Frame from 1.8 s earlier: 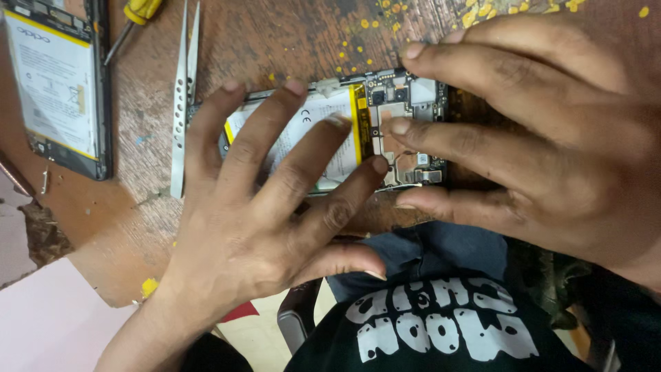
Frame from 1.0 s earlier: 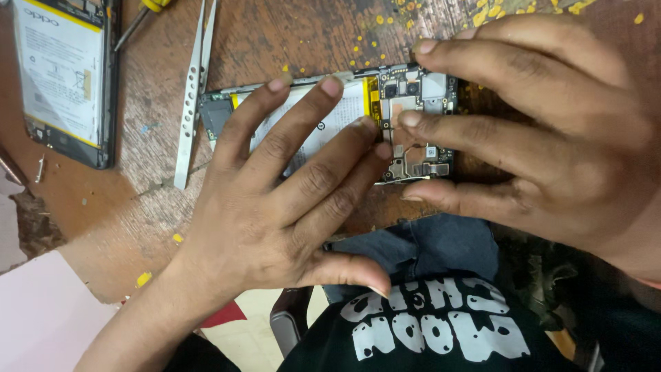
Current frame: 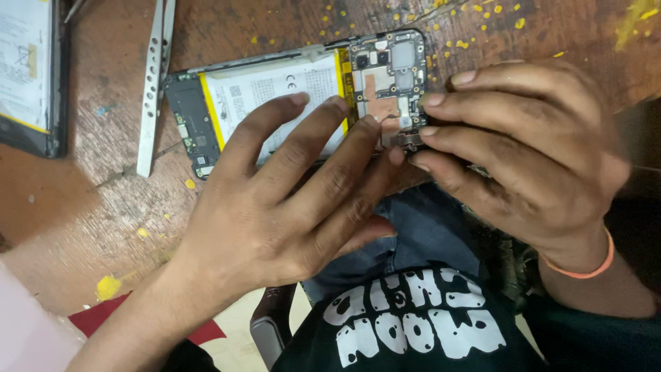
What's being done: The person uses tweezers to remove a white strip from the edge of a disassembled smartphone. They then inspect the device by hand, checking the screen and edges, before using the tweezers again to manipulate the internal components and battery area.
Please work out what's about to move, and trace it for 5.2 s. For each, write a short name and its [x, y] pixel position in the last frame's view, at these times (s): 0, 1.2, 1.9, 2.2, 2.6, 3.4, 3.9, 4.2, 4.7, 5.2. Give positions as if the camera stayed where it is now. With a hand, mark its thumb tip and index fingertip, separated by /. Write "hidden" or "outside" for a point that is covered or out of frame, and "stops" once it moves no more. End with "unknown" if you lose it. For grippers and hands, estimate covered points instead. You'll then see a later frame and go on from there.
opened smartphone with white edge strip and green battery tab: [297, 105] [309, 102] [312, 103] [309, 107] [317, 105] [310, 102] [311, 112] [315, 110] [313, 104] [313, 105]
left hand: [386, 227]/[389, 153] [402, 231]/[405, 147] [407, 223]/[408, 144] [408, 220]/[401, 157] [419, 260]/[398, 153] [407, 232]/[398, 154] [409, 233]/[398, 156] [408, 239]/[401, 156] [405, 223]/[397, 156] [413, 219]/[395, 162]
right hand: [405, 161]/[428, 129] [416, 167]/[436, 139] [419, 173]/[434, 141] [423, 174]/[436, 144] [430, 168]/[439, 143] [420, 172]/[433, 139] [421, 177]/[429, 150] [422, 178]/[433, 150] [428, 175]/[438, 147] [422, 183]/[433, 150]

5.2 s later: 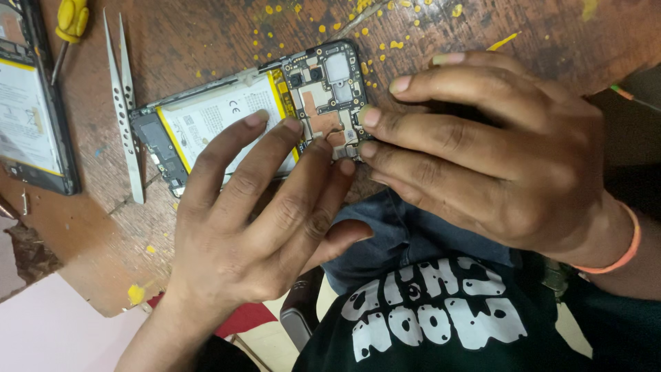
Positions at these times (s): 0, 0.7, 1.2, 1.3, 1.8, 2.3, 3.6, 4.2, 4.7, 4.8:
opened smartphone with white edge strip and green battery tab: [251, 120] [247, 122] [247, 120] [240, 131] [237, 164] [259, 172] [237, 129] [229, 128] [194, 99] [169, 67]
left hand: [374, 224]/[343, 167] [359, 211]/[344, 170] [228, 187]/[167, 133] [226, 197]/[154, 125] [247, 242]/[129, 138] [276, 256]/[172, 144] [287, 216]/[174, 95] [289, 204]/[152, 104] [199, 140]/[170, 90] [173, 128]/[149, 77]
right hand: [373, 186]/[376, 152] [377, 182]/[377, 150] [375, 203]/[362, 147] [368, 210]/[347, 159] [394, 224]/[378, 146] [398, 175]/[381, 80] unknown

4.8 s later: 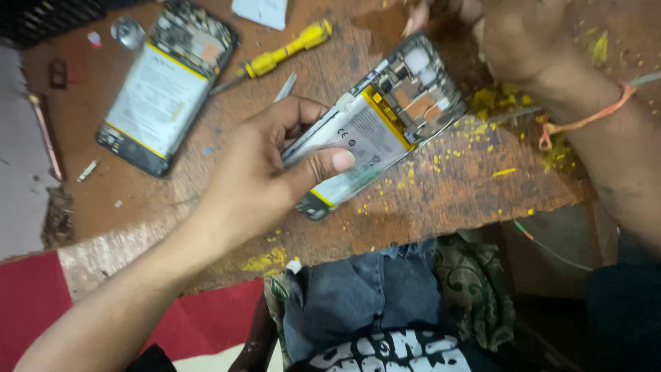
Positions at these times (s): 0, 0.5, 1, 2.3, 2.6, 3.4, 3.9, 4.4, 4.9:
opened smartphone with white edge strip and green battery tab: [359, 134] [395, 73] [451, 79] [446, 134] [438, 140] [433, 147] [429, 144] [430, 148] [421, 149]
silver metal tweezers: [284, 90] [284, 90] [277, 128] [308, 240] [306, 235] [315, 241] [308, 236] stops
left hand: [347, 162]/[334, 133] [360, 134]/[318, 134] [297, 127]/[272, 91] [402, 204]/[380, 188] [402, 200]/[378, 179] [402, 197]/[380, 177] [394, 196]/[372, 174] [389, 196]/[367, 175] [383, 192]/[364, 171]
right hand: outside/[428, 12] [410, 103]/[375, 72] [482, 42]/[443, 61] [474, 135]/[422, 109] [466, 143]/[416, 119] [457, 146]/[412, 125] [453, 142]/[410, 130] [452, 146]/[411, 134] [442, 144]/[403, 135]

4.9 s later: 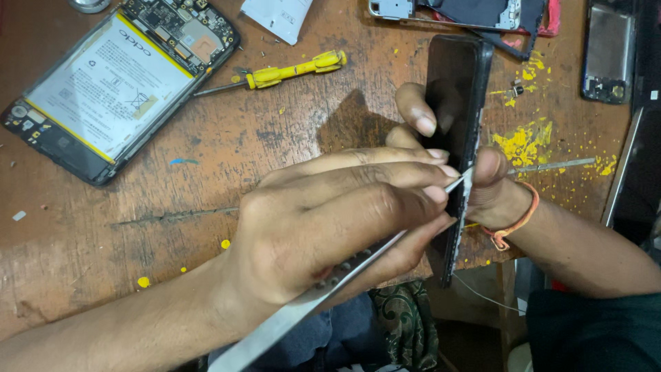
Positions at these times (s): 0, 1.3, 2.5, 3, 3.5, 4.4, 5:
opened smartphone with white edge strip and green battery tab: [458, 157] [453, 153] [432, 151] [428, 145] [437, 147] [434, 155] [425, 149]
silver metal tweezers: [341, 277] [399, 195] [304, 239] [298, 235] [309, 245] [309, 255] [302, 244]
left hand: [447, 227]/[437, 201] [430, 208]/[438, 172] [402, 180]/[400, 164] [396, 181]/[397, 157] [399, 187]/[394, 166] [396, 184]/[395, 172] [399, 179]/[390, 170]
right hand: [497, 162]/[428, 132] [475, 152]/[428, 124] [450, 167]/[431, 132] [451, 157]/[430, 125] [451, 170]/[434, 129] [450, 175]/[425, 133] [444, 164]/[421, 131]

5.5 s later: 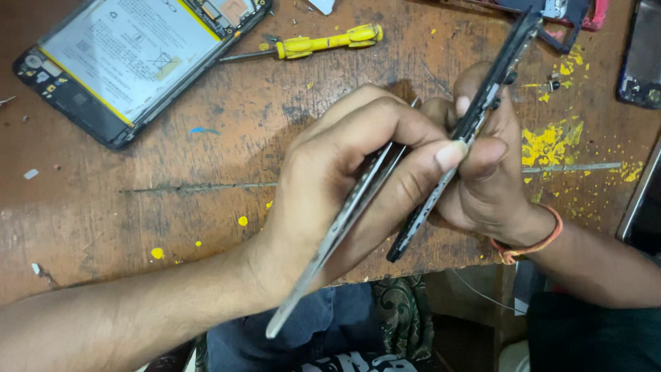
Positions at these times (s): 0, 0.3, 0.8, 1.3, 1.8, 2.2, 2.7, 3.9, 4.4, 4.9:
opened smartphone with white edge strip and green battery tab: [465, 134] [466, 136] [467, 133] [475, 131] [480, 135] [471, 134] [486, 141] [479, 167] [482, 164] [487, 160]
silver metal tweezers: [346, 217] [351, 228] [342, 214] [346, 207] [349, 208] [346, 219] [345, 233] [326, 270] [326, 267] [336, 280]
left hand: [449, 158]/[431, 155] [451, 166]/[429, 157] [439, 156]/[427, 152] [445, 155]/[437, 151] [452, 166]/[442, 158] [456, 170]/[442, 167] [453, 166]/[455, 113] [455, 235]/[436, 219] [458, 229]/[435, 219] [461, 221]/[439, 226]
right hand: [491, 158]/[460, 119] [468, 171]/[463, 115] [449, 155]/[468, 89] [458, 159]/[478, 83] [467, 158]/[479, 75] [465, 155]/[472, 97] [506, 157]/[487, 113] [497, 183]/[465, 131] [497, 188]/[467, 131] [505, 188]/[472, 124]

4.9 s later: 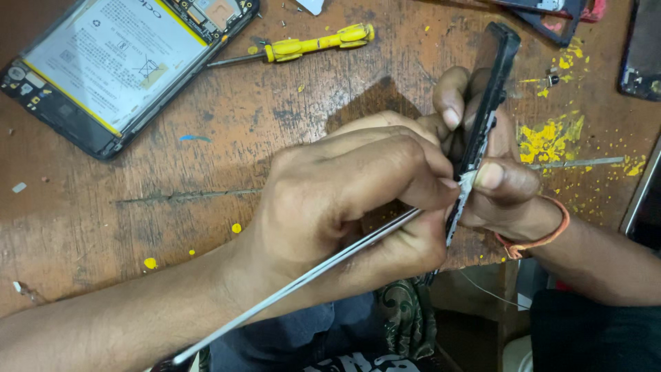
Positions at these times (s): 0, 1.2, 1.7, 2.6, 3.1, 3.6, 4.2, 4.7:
opened smartphone with white edge strip and green battery tab: [471, 150] [474, 146] [480, 133] [530, 83] [534, 74] [523, 95] [604, 229] [526, 274]
silver metal tweezers: [322, 269] [324, 258] [351, 273] [384, 256] [399, 250] [404, 224] [349, 88] [348, 50]
left hand: [442, 206]/[420, 211] [445, 213]/[425, 205] [446, 211]/[424, 199] [483, 202]/[476, 178] [468, 226]/[479, 182] [507, 226]/[491, 174] [390, 80]/[396, 66] outside
right hand: [488, 175]/[455, 116] [495, 161]/[460, 121] [495, 164]/[458, 111] [438, 129]/[445, 104] [468, 121]/[468, 92] [502, 104]/[477, 105] [654, 226]/[609, 219] [561, 270]/[537, 251]

